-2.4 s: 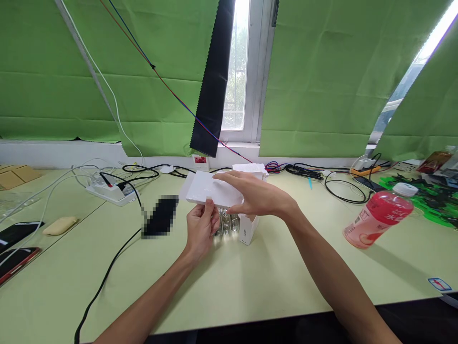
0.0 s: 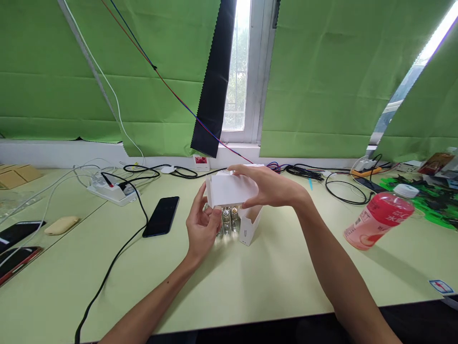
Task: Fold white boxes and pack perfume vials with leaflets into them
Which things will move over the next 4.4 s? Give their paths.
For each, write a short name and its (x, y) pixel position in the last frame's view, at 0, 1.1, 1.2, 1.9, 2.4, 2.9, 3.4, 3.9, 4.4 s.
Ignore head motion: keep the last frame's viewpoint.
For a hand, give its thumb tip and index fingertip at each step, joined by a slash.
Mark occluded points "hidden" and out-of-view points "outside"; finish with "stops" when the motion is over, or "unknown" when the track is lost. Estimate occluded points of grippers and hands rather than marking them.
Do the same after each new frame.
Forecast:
white cardboard folding box: (234, 189) (242, 195) stops
left hand: (222, 206)/(205, 183) (226, 213)/(214, 191) stops
right hand: (243, 205)/(224, 171) (251, 210)/(231, 178) (251, 210)/(232, 178) (251, 209)/(232, 179) (250, 208)/(234, 179) (251, 211)/(233, 179) (252, 213)/(231, 181) (253, 213)/(230, 182) (252, 216)/(227, 184)

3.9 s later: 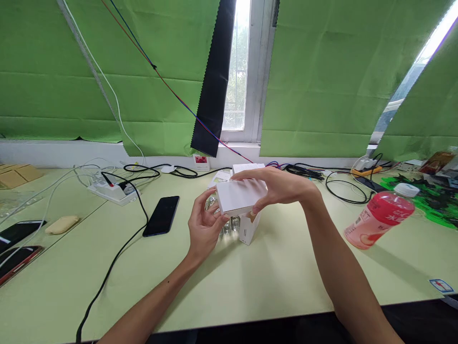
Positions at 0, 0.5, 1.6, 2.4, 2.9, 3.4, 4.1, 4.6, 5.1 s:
left hand: (228, 212)/(216, 192) (227, 212)/(216, 192) (219, 207)/(217, 191) (217, 203)/(217, 192) (221, 204)/(219, 194) (225, 206)/(220, 195) (226, 209)/(223, 192) (229, 214)/(231, 199) (234, 215)/(231, 199)
right hand: (253, 212)/(230, 181) (252, 215)/(226, 183) (251, 216)/(226, 192) (250, 216)/(226, 193) (248, 214)/(226, 193) (242, 215)/(224, 191) stops

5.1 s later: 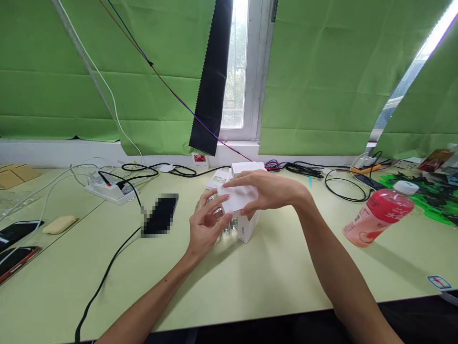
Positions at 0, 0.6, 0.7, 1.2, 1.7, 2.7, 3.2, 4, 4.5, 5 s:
left hand: (232, 214)/(229, 198) (227, 210)/(227, 197) (226, 209)/(227, 197) (220, 208)/(224, 195) (224, 210)/(226, 197) (227, 215)/(227, 198) (232, 220)/(227, 199) (230, 216)/(227, 200) stops
right hand: (239, 215)/(221, 188) (251, 219)/(226, 187) (253, 219)/(228, 187) (255, 220)/(231, 191) (256, 219)/(231, 189) (267, 217)/(237, 186) stops

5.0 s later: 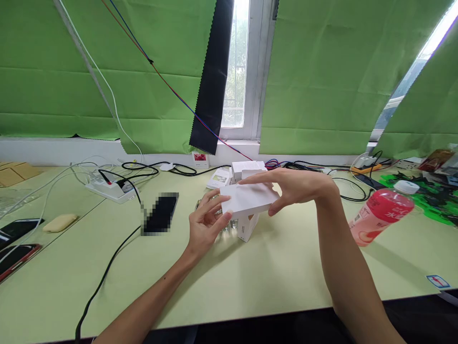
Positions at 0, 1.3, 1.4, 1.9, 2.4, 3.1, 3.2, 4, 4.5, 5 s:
left hand: (231, 213)/(230, 199) (231, 215)/(231, 200) (232, 215)/(230, 200) (232, 214)/(230, 199) (232, 215)/(230, 200) (232, 214)/(229, 199) (232, 214)/(229, 199) (236, 221)/(233, 203) (234, 222)/(231, 204) (225, 211)/(223, 197)
right hand: (267, 216)/(237, 184) (271, 214)/(237, 182) (270, 214)/(238, 182) (267, 215)/(238, 185) (272, 215)/(238, 184) (272, 211)/(241, 187) (271, 212)/(241, 187) (250, 221)/(224, 183) (246, 219)/(222, 189) (254, 210)/(237, 178)

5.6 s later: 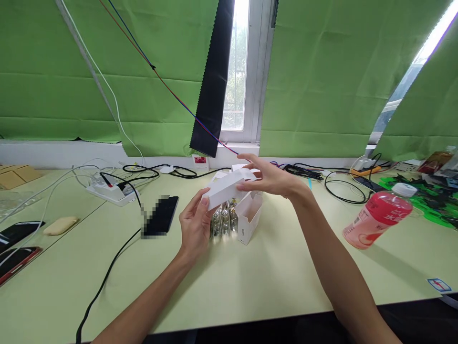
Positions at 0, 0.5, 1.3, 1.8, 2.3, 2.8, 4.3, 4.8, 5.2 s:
right hand: (236, 189)/(236, 158) (224, 185)/(230, 154) (234, 191)/(232, 173) (232, 190)/(233, 180) (230, 188)/(232, 180) (229, 188)/(232, 179) (223, 179)/(237, 148) stops

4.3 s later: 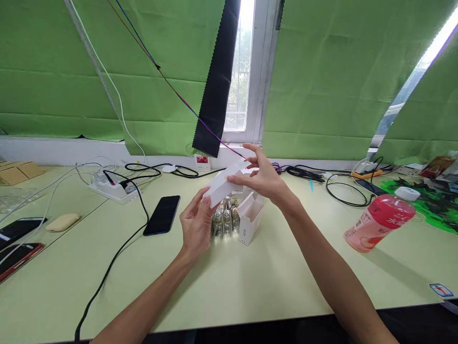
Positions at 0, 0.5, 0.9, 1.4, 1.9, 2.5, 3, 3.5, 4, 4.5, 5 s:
white cardboard folding box: (226, 183) (228, 183) (229, 183) (230, 183) (231, 182) (234, 180) stops
right hand: (227, 179)/(242, 148) (228, 180)/(240, 147) (228, 180)/(239, 148) (230, 180)/(241, 148) (234, 177)/(243, 148) (237, 174)/(246, 146) stops

